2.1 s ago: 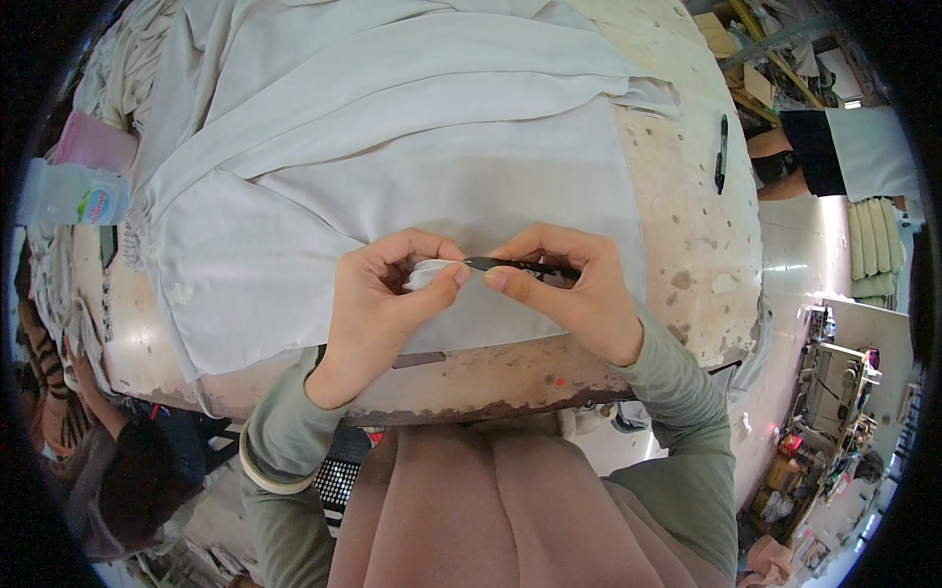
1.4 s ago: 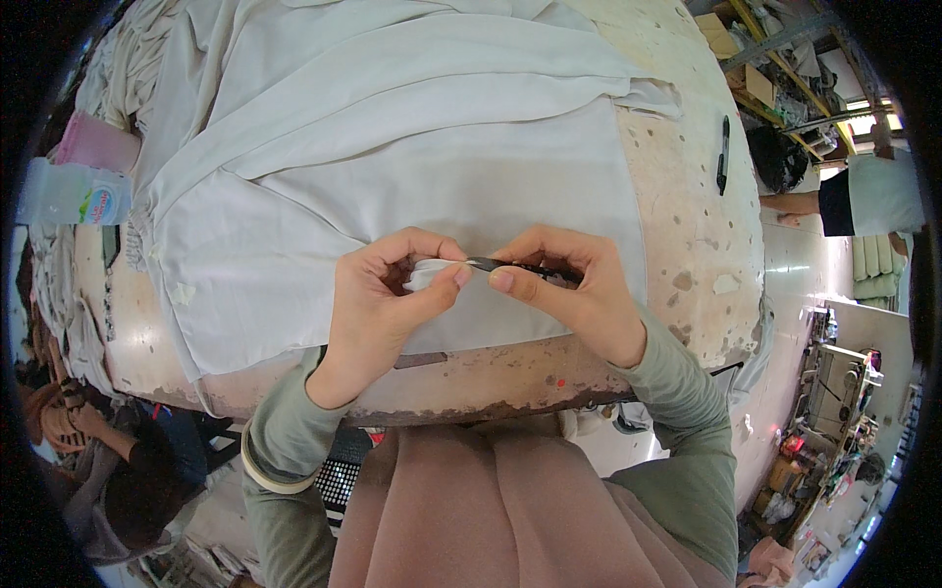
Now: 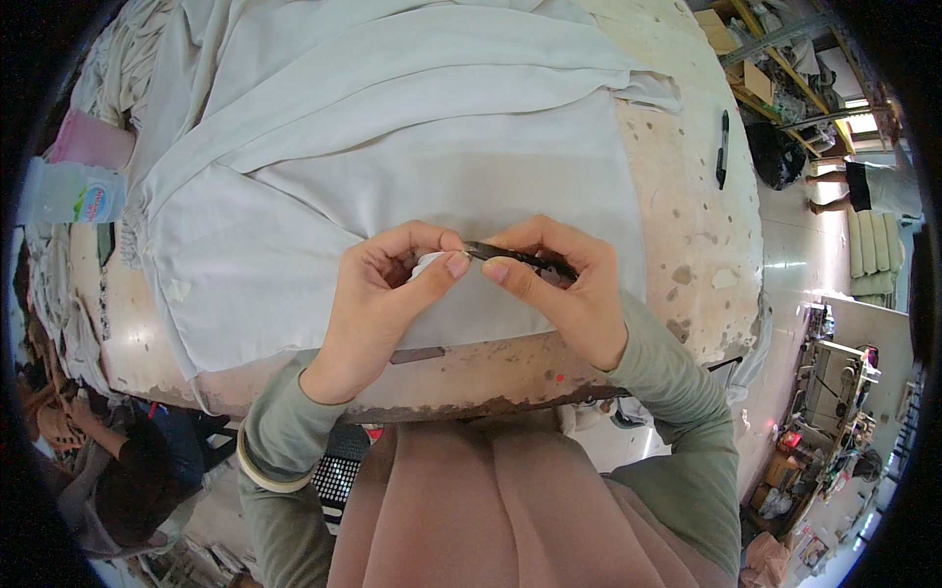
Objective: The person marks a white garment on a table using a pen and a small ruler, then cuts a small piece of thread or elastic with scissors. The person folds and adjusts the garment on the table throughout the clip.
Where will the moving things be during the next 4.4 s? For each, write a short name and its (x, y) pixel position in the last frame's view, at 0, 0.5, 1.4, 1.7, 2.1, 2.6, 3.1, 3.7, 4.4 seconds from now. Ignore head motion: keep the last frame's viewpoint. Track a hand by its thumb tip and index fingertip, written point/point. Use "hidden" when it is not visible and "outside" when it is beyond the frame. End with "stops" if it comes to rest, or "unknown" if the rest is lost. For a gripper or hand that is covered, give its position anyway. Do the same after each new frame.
black thread snips: (520, 259) (517, 231) (553, 265) (542, 266) (542, 268) (544, 267) (541, 270) (541, 270) (546, 249)
left hand: (464, 261)/(462, 254) (468, 275)/(463, 256) (445, 290)/(451, 311) (445, 290)/(448, 314) (444, 292)/(447, 319) (442, 291)/(448, 318) (442, 287)/(445, 317) (443, 290)/(441, 321) (477, 280)/(455, 229)
right hand: (490, 270)/(489, 257) (501, 245)/(493, 226) (512, 284)/(519, 255) (505, 288)/(513, 263) (505, 290)/(507, 269) (508, 285)/(514, 267) (506, 285)/(513, 264) (507, 286)/(515, 259) (495, 268)/(493, 258)

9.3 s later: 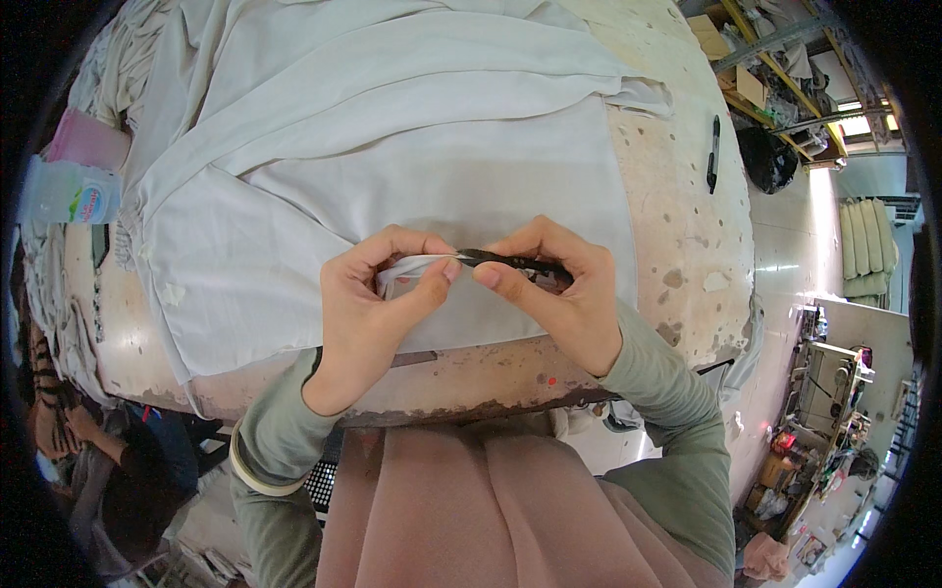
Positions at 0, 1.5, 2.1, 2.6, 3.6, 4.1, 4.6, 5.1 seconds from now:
black thread snips: hidden (537, 202) (706, 214) stops
white garment: (389, 188) (364, 169) (368, 185) (398, 270) (352, 241) (351, 243) (374, 225) (383, 201)
left hand: (451, 267)/(446, 255) (456, 295)/(457, 274) (212, 319)/(190, 283) (201, 393)/(191, 360) (370, 334)/(355, 326) (459, 367)/(453, 356) (494, 342)/(490, 322) (160, 285)/(132, 268)

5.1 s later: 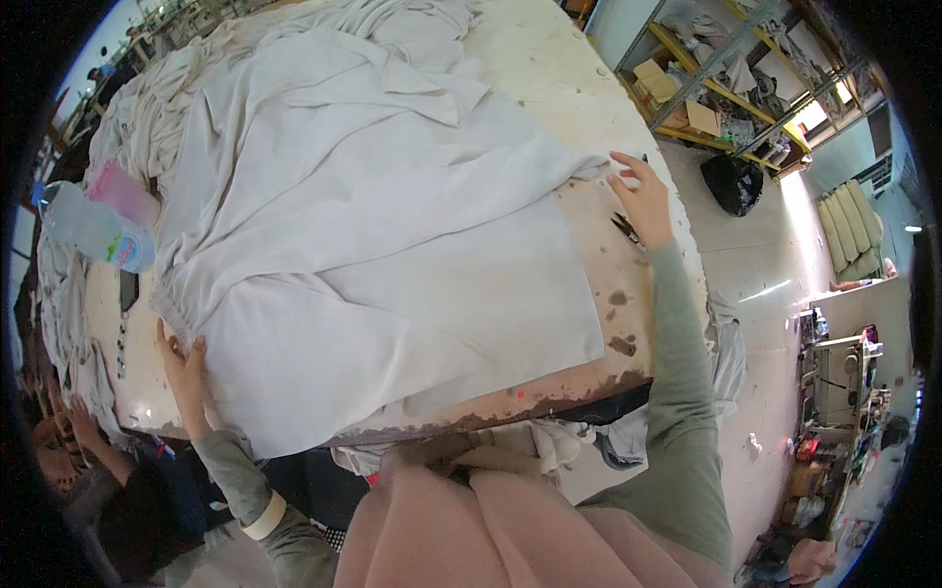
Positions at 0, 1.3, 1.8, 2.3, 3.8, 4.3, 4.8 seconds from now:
white garment: (375, 265) (374, 292) (403, 302) (363, 327) (400, 277) (402, 278) (415, 280)
left hand: (187, 332)/(162, 314) (222, 399)/(215, 386) (185, 407)/(181, 399) (155, 429)/(146, 423) (162, 391)/(154, 379) stops
right hand: (610, 175)/(612, 157) (551, 229)/(556, 210) (615, 240)/(619, 220) (701, 114)/(690, 116) (655, 328)/(651, 324) (650, 300)/(646, 298) (647, 351)/(648, 345)

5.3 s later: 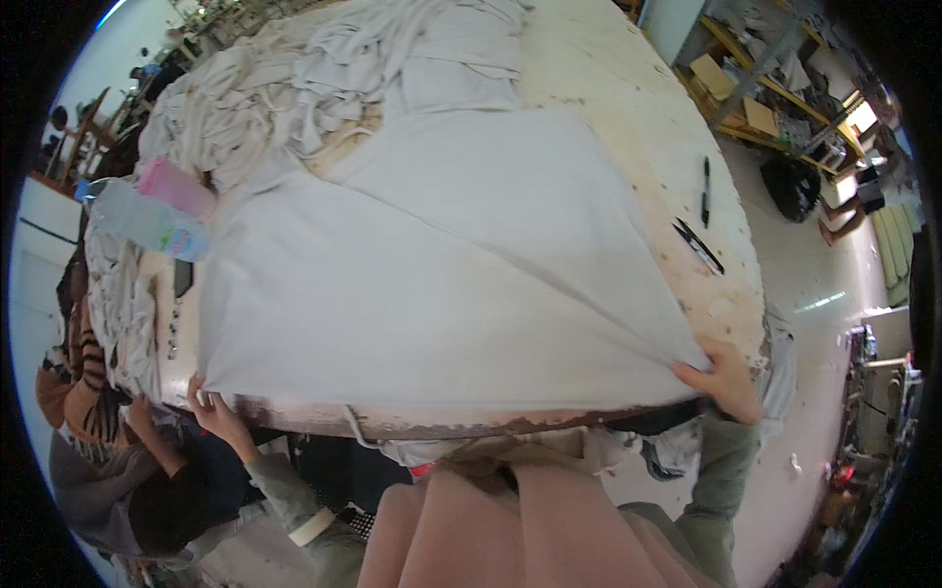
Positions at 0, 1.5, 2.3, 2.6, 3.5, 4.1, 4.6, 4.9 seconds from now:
black thread snips: (699, 247) (699, 247) (699, 247) (699, 247) (714, 195) (697, 183) (698, 177) (705, 186)
white garment: (434, 279) (802, 409) (761, 359) (770, 388) stops
white garment with elastic waistband: (456, 62) (456, 62) (456, 62) (456, 62) (456, 62) (457, 88) (442, 147) (446, 286)
left hand: (210, 388)/(201, 379) (479, 211)/(482, 210) (431, 162)/(430, 151) (431, 164)/(431, 151) (391, 152)/(398, 149) (411, 45)/(399, 39) (552, 339)/(562, 300) (520, 438)/(547, 407)
right hand: (682, 371)/(686, 356) (801, 382)/(817, 382) (756, 396)/(767, 398) (794, 336)/(816, 329) (715, 199)/(718, 196) (683, 193)/(708, 176) (677, 181)/(688, 159) (529, 301)/(536, 238)

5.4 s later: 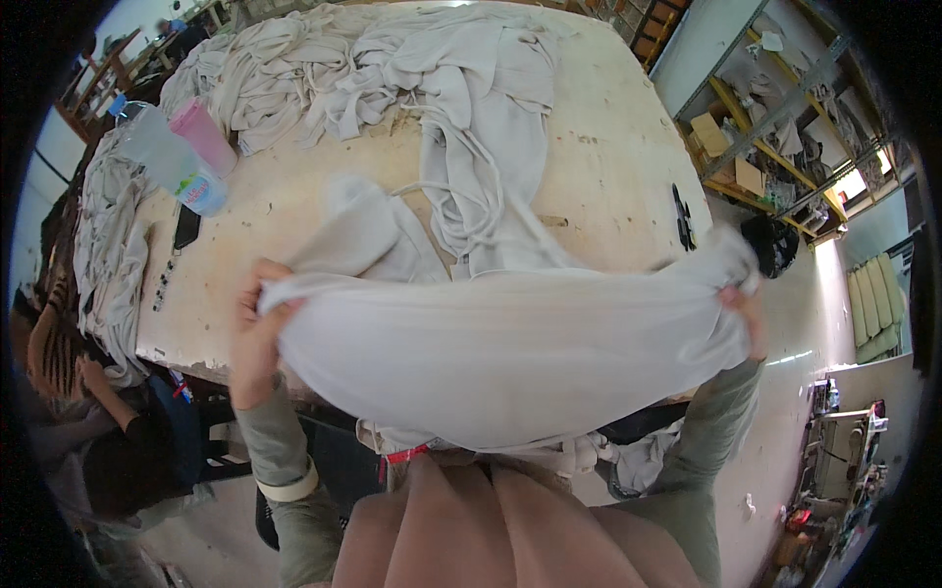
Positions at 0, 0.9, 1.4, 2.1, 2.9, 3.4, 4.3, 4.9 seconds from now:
white garment with elastic waistband: (493, 338) (465, 249) (488, 220) (630, 251) (579, 264) (558, 306) (407, 42) (435, 222)
left hand: (295, 289)/(291, 263) (520, 390)/(538, 349) (551, 162)/(547, 149) (473, 358)/(503, 288) (491, 405)/(504, 374) (135, 336)/(126, 301) (134, 225)/(142, 162) (274, 394)/(271, 383)
right hand: (713, 277)/(713, 253) (570, 380)/(561, 347) (489, 329)/(506, 272) (569, 324)/(588, 275) (569, 337)/(590, 268) (774, 345)/(793, 324) (724, 192)/(723, 145) (662, 348)/(667, 330)

